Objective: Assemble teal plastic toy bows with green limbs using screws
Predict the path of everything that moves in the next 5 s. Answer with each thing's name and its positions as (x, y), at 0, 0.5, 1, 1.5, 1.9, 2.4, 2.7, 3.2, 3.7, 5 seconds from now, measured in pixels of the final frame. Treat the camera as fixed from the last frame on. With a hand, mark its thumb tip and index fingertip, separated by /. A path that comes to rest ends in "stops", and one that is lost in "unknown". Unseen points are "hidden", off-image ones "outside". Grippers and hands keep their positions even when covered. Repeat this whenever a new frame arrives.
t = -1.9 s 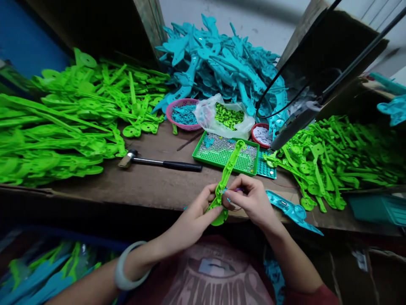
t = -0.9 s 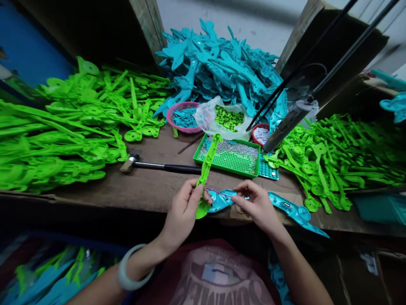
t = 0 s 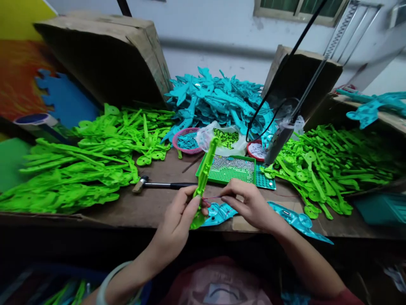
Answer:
green bow limb, hollow half: (202, 180) (224, 199) (231, 198) (233, 195) (235, 197) (235, 196) (236, 197) (238, 200) (234, 202) (226, 204)
left hand: (199, 196)/(203, 193) (227, 205)/(225, 217) (234, 202)/(232, 217) (229, 203)/(235, 195) (231, 207)/(237, 198) (233, 207)/(238, 200) (232, 206)/(236, 202) (234, 210)/(239, 206) (230, 212)/(237, 206) (222, 211)/(229, 212)
right hand: (221, 197)/(219, 202) (233, 192)/(232, 199) (237, 196)/(235, 199) (236, 195)/(239, 193) (239, 201)/(244, 203) (241, 199)/(240, 204) (238, 203)/(235, 204) (247, 204)/(243, 203) (241, 207)/(235, 204) (230, 207)/(227, 209)

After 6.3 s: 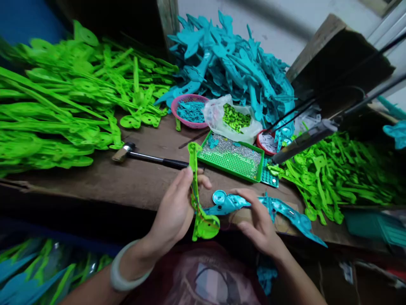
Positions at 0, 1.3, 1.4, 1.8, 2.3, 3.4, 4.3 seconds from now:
green bow limb, hollow half: (195, 195) (171, 185) (181, 193) (202, 182) (201, 182) (199, 176) (205, 183)
left hand: (195, 165)/(201, 174) (169, 160)/(161, 172) (189, 169)/(178, 178) (198, 163)/(193, 168) (197, 166)/(192, 167) (203, 200)/(217, 198) (230, 211)/(232, 201)
right hand: (237, 221)/(235, 194) (224, 202)/(216, 200) (232, 199)/(229, 203) (238, 191)/(237, 197) (235, 197)/(234, 202) (233, 198)/(233, 206) (237, 198)/(236, 202)

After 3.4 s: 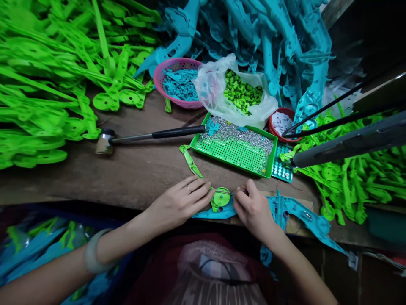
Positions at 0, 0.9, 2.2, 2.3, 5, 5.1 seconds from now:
green bow limb, hollow half: (195, 171) (204, 182) (208, 185) (208, 184) (202, 188) (202, 188)
teal bow body: (277, 207) (282, 208) (289, 205) (292, 206) (270, 207) (270, 207)
clear plastic blade: hidden hidden hidden hidden (341, 220) (306, 234)
left hand: (200, 200)/(217, 198) (232, 213)/(235, 200) (236, 211)/(245, 201) (237, 209)/(242, 203) outside outside
right hand: (237, 197)/(236, 205) (242, 198)/(240, 203) (258, 199)/(247, 199) (262, 197)/(252, 199) (363, 252)/(363, 238) (323, 271)/(326, 259)

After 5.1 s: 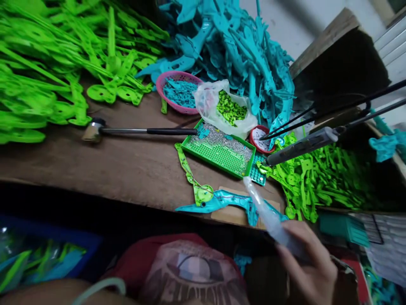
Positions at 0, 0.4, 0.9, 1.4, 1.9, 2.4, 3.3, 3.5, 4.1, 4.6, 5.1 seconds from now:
green bow limb, hollow half: (191, 180) (189, 177) (189, 180) (188, 180) (188, 185) (188, 182) (187, 176) (184, 173) hidden hidden hidden
clear plastic blade: (269, 217) (158, 170) (180, 179) (181, 181) (181, 185) (183, 184) (187, 181) (189, 183) (178, 189) stops
green bow limb, cover half: (115, 80) (115, 80) (115, 80) (115, 80) (114, 83) (108, 147) (199, 174) (199, 177) (194, 175) (184, 191) (183, 188)
left hand: (207, 274)/(208, 279) (179, 184)/(174, 187) (192, 185)/(184, 188) (183, 151)/(165, 157) (160, 183)/(155, 194) (59, 135)/(112, 141) (164, 166)/(169, 161) (170, 175)/(178, 170) (195, 214)/(200, 200) (193, 230)/(199, 210) (190, 230)/(199, 212)
right hand: (278, 241)/(280, 230) (178, 222)/(194, 182) (192, 215)/(196, 184) (197, 214)/(188, 196) (118, 105)/(110, 107) (107, 133)/(106, 112) (197, 207)/(200, 187) (196, 207)/(198, 187) (140, 137)/(152, 165) (119, 138)/(146, 165) (222, 177)/(213, 204)

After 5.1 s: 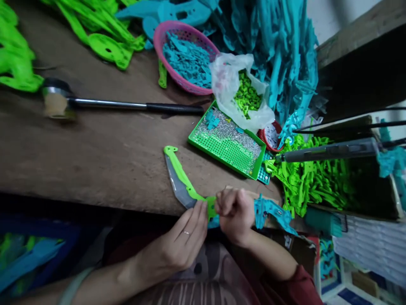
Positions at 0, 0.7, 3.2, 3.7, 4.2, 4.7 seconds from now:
gray electric screwdriver: (330, 152) (346, 157) (301, 145) (289, 139) (239, 176) (279, 180)
left hand: (200, 237)/(208, 216) (243, 168)/(240, 160) (202, 217)/(217, 209) (203, 218)/(215, 211) (200, 220)/(211, 221) (201, 221)/(214, 218)
right hand: (251, 191)/(236, 219) (302, 158)/(294, 145) (289, 145)/(288, 141) (277, 135)/(278, 133) (202, 217)/(201, 186) (237, 188)/(229, 171)

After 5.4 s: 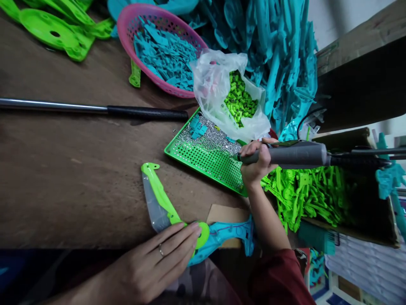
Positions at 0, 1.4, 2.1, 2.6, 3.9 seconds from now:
gray electric screwdriver: (284, 154) (289, 161) hidden hidden (333, 192)
left hand: (178, 265)/(199, 246) (211, 249)/(216, 227) (163, 217)/(183, 195) (266, 242)/(255, 216) (185, 268)/(204, 234)
right hand: (263, 145)/(266, 142) (268, 153)/(270, 151) unknown

